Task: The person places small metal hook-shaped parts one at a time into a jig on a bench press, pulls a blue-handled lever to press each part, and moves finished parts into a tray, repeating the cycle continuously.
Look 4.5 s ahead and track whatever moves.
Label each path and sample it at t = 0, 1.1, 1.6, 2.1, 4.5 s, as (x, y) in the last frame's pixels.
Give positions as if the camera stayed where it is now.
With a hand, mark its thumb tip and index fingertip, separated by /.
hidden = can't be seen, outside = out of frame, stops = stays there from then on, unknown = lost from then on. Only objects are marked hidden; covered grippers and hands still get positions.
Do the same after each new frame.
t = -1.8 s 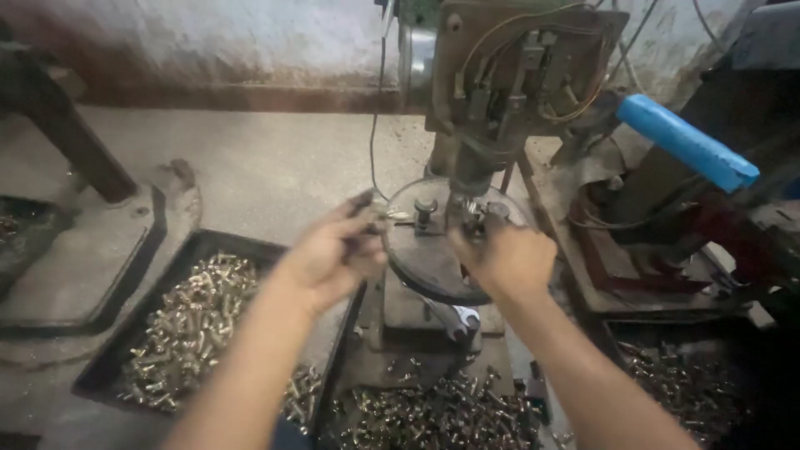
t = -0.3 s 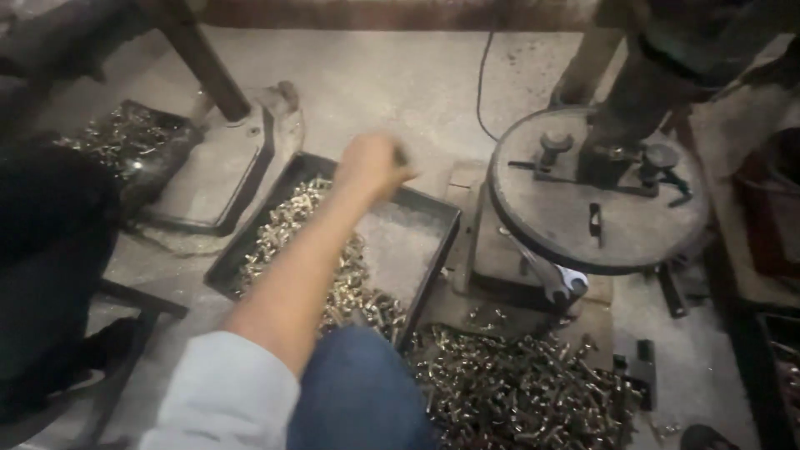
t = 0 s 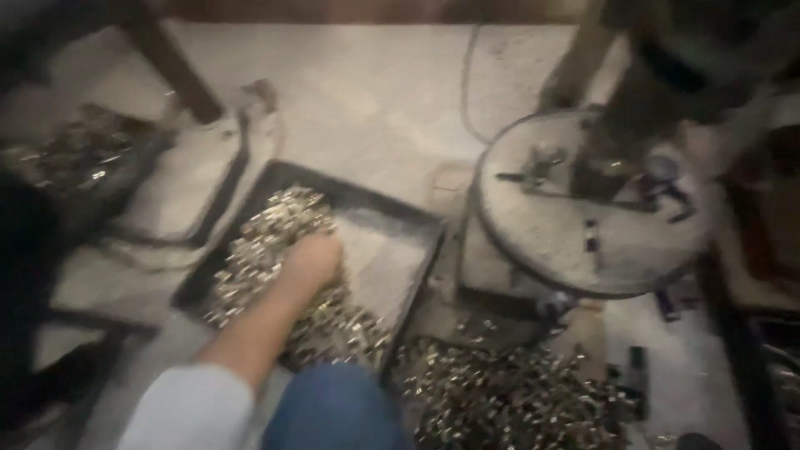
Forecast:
brass hook-shaped part: (583, 185) (649, 233) (636, 270) (636, 270) hidden
left hand: (331, 263)/(329, 261) (577, 186)/(573, 169) (542, 161)/(503, 157) (338, 251)/(327, 241) (320, 237)/(320, 234)

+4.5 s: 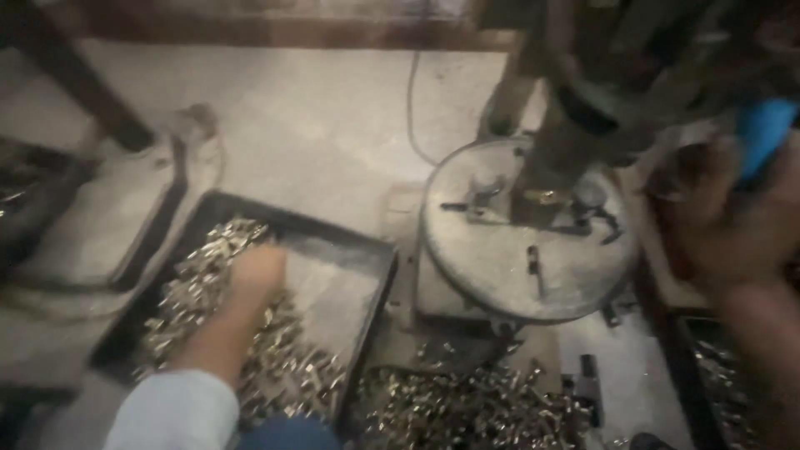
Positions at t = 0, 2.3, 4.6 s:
blue-handled press lever: hidden (751, 131) (766, 116)
left hand: (272, 274)/(272, 271) (279, 248)/(281, 247) (272, 241)/(260, 234)

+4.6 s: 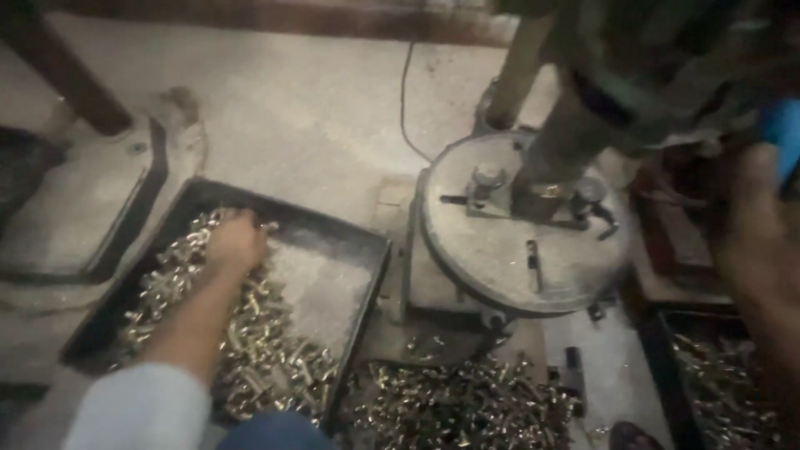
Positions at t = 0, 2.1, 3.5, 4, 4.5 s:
blue-handled press lever: (782, 135) (793, 151) outside outside (798, 142)
left hand: (265, 233)/(253, 226) (243, 245)/(231, 241) (569, 208)/(542, 199) (277, 198)/(265, 199) (249, 227)/(236, 228)
right hand: outside/(776, 236) (778, 161)/(790, 152) outside unknown

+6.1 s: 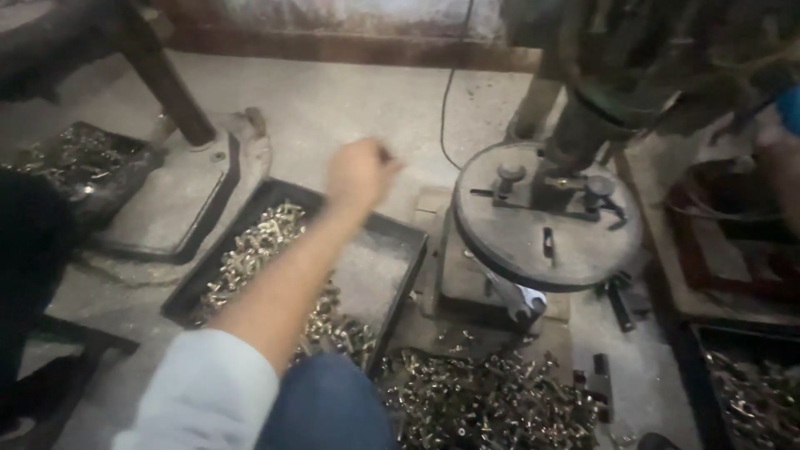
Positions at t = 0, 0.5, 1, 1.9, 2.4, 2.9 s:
left hand: (405, 170)/(389, 164) (324, 208)/(312, 205) (518, 200)/(492, 199) (569, 196)/(526, 202) (333, 255)/(315, 247) (304, 268)/(299, 266)

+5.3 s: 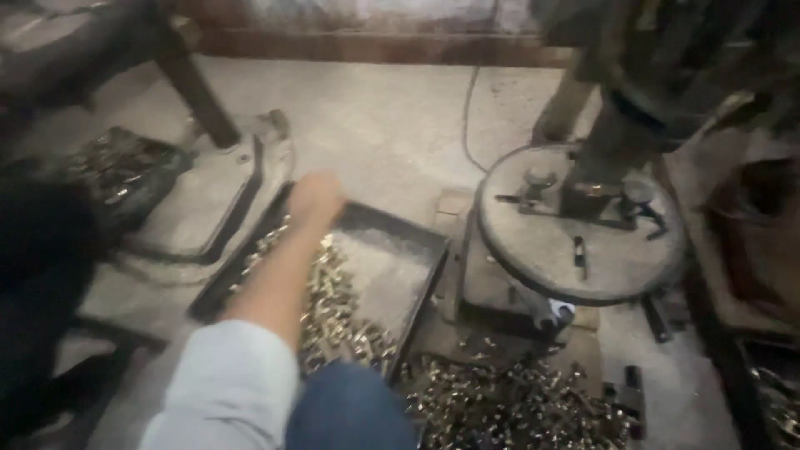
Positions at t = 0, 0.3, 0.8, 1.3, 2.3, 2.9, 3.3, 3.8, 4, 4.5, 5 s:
blue-handled press lever: hidden (789, 156) (792, 146) outside outside outside outside outside outside stops
brass hook-shaped part: hidden hidden (353, 136) (470, 129) (574, 205) (572, 187) (572, 187) (572, 187) (572, 187) (586, 207) (621, 299)
brass hook-shaped part: hidden hidden hidden hidden hidden hidden hidden hidden (345, 187) (434, 142) (545, 254)
left hand: (333, 196)/(327, 196) (290, 241)/(282, 243) (361, 139)/(358, 131) (474, 128)/(465, 115) (568, 227)/(561, 215) (537, 199)/(503, 193) (296, 304)/(290, 297) (302, 293)/(295, 297) (327, 186)/(326, 190) (417, 139)/(436, 132) (527, 237)/(560, 229)

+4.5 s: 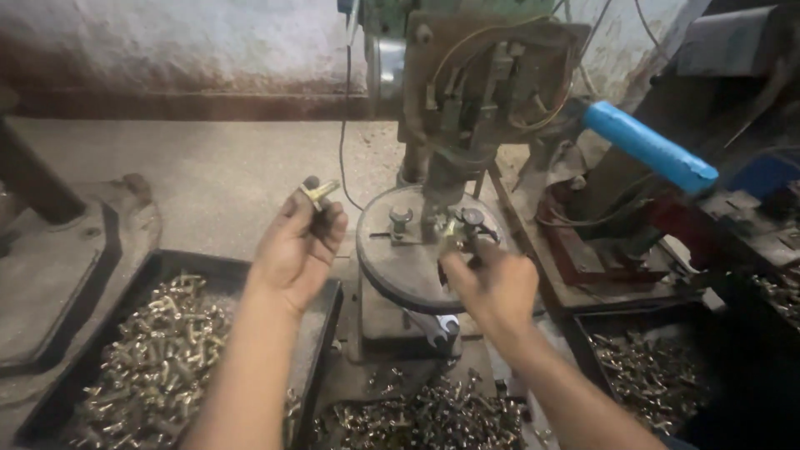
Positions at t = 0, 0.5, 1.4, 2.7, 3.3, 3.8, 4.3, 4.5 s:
brass hook-shaped part: (451, 230) (479, 296) (456, 336) hidden hidden hidden hidden hidden
brass hook-shaped part: (319, 194) (418, 272) (397, 274) (240, 220) (195, 233) (168, 274) (290, 314) (431, 382)
dark steel block: (512, 387) (512, 387) (512, 387) (512, 387) (512, 387) (512, 387) (552, 378) (594, 343)
left hand: (303, 193)/(320, 185) (400, 260)/(427, 250) (378, 260)/(397, 255) (205, 200)/(234, 210) (165, 244)/(192, 234) (152, 269)/(167, 268) (317, 266)/(324, 274) (461, 352)/(454, 357)
right hand: (447, 253)/(467, 256) (485, 322)/(494, 280) (467, 361)/(471, 335) (465, 408)/(457, 396) (587, 349)/(575, 336) (524, 367)/(543, 361) (535, 381)/(538, 370) (590, 342)/(592, 313)

